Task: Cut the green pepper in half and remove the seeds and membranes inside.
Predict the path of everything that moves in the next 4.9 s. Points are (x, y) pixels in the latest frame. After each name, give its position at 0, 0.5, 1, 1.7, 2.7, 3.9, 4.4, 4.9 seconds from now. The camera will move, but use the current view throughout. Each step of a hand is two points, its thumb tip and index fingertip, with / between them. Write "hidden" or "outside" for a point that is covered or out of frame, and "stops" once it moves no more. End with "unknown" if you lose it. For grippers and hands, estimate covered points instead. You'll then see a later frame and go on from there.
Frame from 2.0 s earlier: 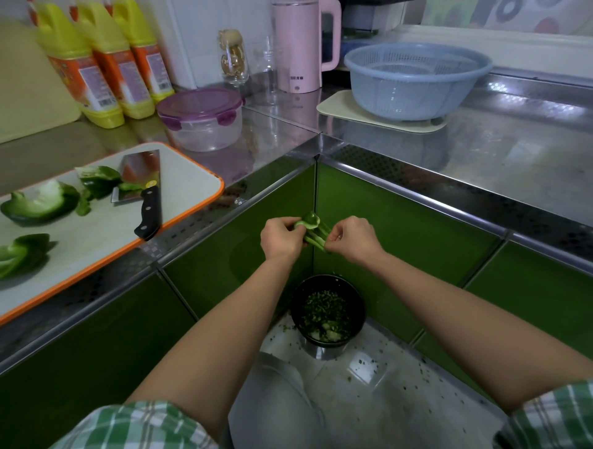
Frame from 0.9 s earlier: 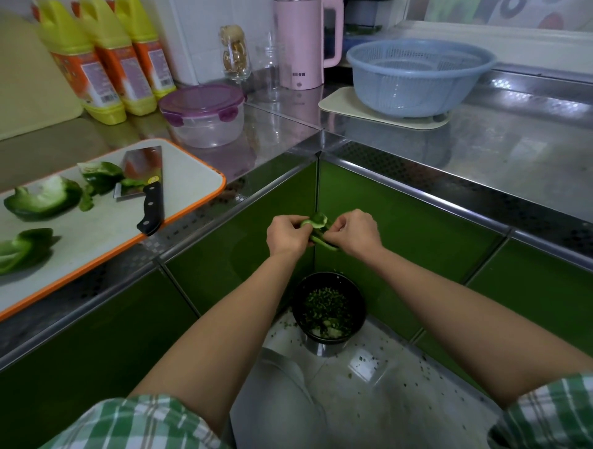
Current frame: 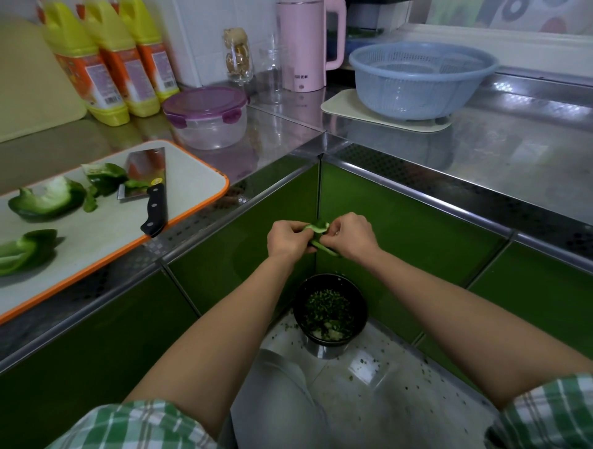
hollow green pepper section: (319, 237) (316, 241) (319, 234) (322, 240) (320, 241) (312, 229) (316, 228) (309, 225)
left hand: (308, 233)/(311, 228) (302, 236)/(303, 236) (311, 234)/(315, 238) (318, 231)/(318, 240) (312, 232)/(310, 239) (303, 233)/(305, 230) (308, 234)/(312, 235) (301, 230)/(304, 230)
right hand: (322, 239)/(327, 241) (324, 239)/(314, 220) (328, 236)/(326, 213) (327, 231)/(330, 234) (328, 223)/(330, 227) (334, 238)/(333, 237) (325, 235)/(331, 229) (330, 234)/(326, 228)

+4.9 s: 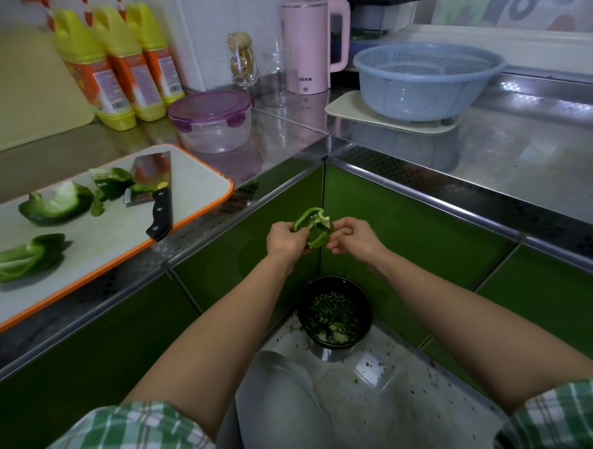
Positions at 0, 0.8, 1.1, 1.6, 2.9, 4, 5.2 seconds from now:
hollow green pepper section: (313, 228) (319, 228) (315, 227) (317, 226) (313, 224) (311, 215) (311, 209)
left hand: (305, 233)/(308, 233) (311, 231)/(311, 232) (309, 229)/(310, 232) (311, 233)/(313, 231) (310, 232)/(306, 229) (311, 225)/(312, 225) (308, 223)/(314, 221)
right hand: (334, 237)/(330, 231) (327, 228)/(329, 224) (333, 232)/(328, 221) (331, 229)/(330, 220) (334, 232)/(331, 226) (323, 215)/(312, 215) (324, 210)/(316, 221)

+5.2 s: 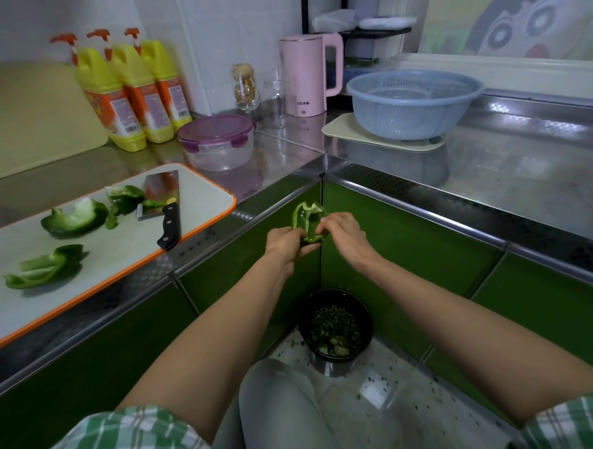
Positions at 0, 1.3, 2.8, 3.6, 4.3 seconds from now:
hollow green pepper section: (309, 221) (310, 217) (333, 237) (317, 237) (312, 226)
left hand: (307, 234)/(312, 232) (310, 232)/(304, 217) (315, 227)/(324, 226) (302, 230)/(311, 225) (294, 219)/(304, 207)
right hand: (320, 222)/(313, 232) (325, 228)/(321, 231) (344, 225)/(347, 217) (322, 236)/(320, 247) (322, 243)/(315, 243)

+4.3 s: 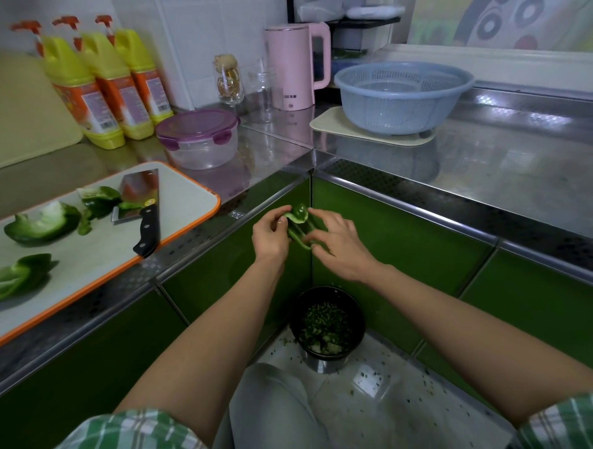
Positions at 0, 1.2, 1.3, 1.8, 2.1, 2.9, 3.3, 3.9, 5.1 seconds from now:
hollow green pepper section: (300, 226) (289, 221) (289, 221) (300, 222) (304, 232) (291, 225) (291, 224) (290, 226) (320, 231)
left hand: (282, 219)/(292, 207) (264, 215)/(271, 203) (264, 215)/(271, 203) (278, 224)/(283, 221) (281, 220)/(287, 217) (269, 214)/(274, 204) (273, 215)/(279, 206) (264, 218)/(268, 212) (274, 222)/(308, 238)
right hand: (311, 244)/(304, 244) (319, 246)/(311, 239) (319, 248)/(305, 225) (324, 209)/(313, 203) (315, 219)/(309, 224) (311, 237)/(301, 222) (303, 238)/(292, 224) (321, 222)/(316, 237) (328, 230)/(332, 215)

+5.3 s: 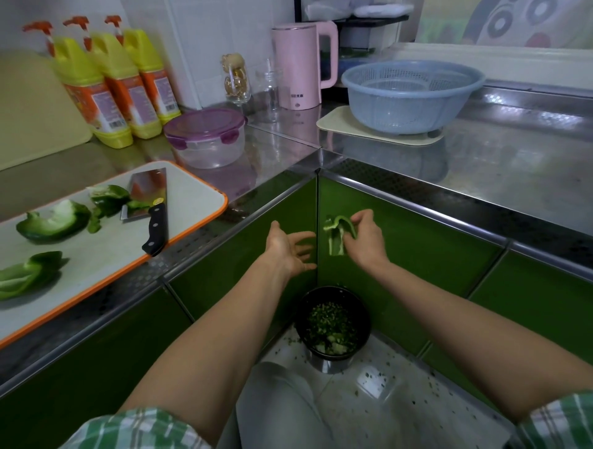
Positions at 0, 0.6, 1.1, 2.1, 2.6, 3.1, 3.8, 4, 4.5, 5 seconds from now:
hollow green pepper section: (338, 232) (339, 232) (332, 235) (335, 228) (341, 227) (335, 230) (315, 225) (312, 223) (309, 225) (301, 226)
left hand: (277, 222)/(318, 237) (326, 251)/(282, 202) (322, 253)/(295, 185) (316, 227)/(274, 224) (307, 237)/(282, 236) (330, 236)/(316, 219) (310, 219)/(303, 237) (304, 213)/(298, 234) (314, 220)/(290, 232) (306, 228)/(278, 227)
right hand: (344, 231)/(351, 221) (344, 229)/(344, 216) (338, 232)/(333, 222) (339, 227)/(341, 214) (348, 230)/(349, 220) (342, 231)/(336, 216) (317, 235)/(341, 219) (318, 245)/(341, 223) (341, 228)/(323, 229) (347, 215)/(325, 218)

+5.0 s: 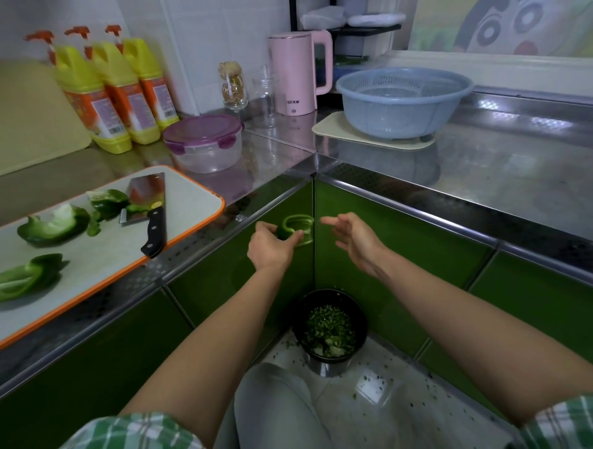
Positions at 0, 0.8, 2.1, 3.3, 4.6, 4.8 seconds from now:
hollow green pepper section: (296, 229) (165, 214) outside outside outside hidden
green pepper section with white membrane: (54, 226) (54, 226) (60, 226) (284, 238) (307, 261) (310, 254)
left hand: (302, 230)/(275, 229) (148, 190)/(140, 187) (63, 228)/(34, 217) (291, 254)/(282, 226) (302, 252)/(301, 251) (303, 250)/(302, 248)
right hand: (341, 218)/(320, 220) (212, 202)/(198, 210) (115, 219)/(107, 204) (291, 231)/(303, 228) (317, 263)/(315, 264) (317, 256)/(322, 248)

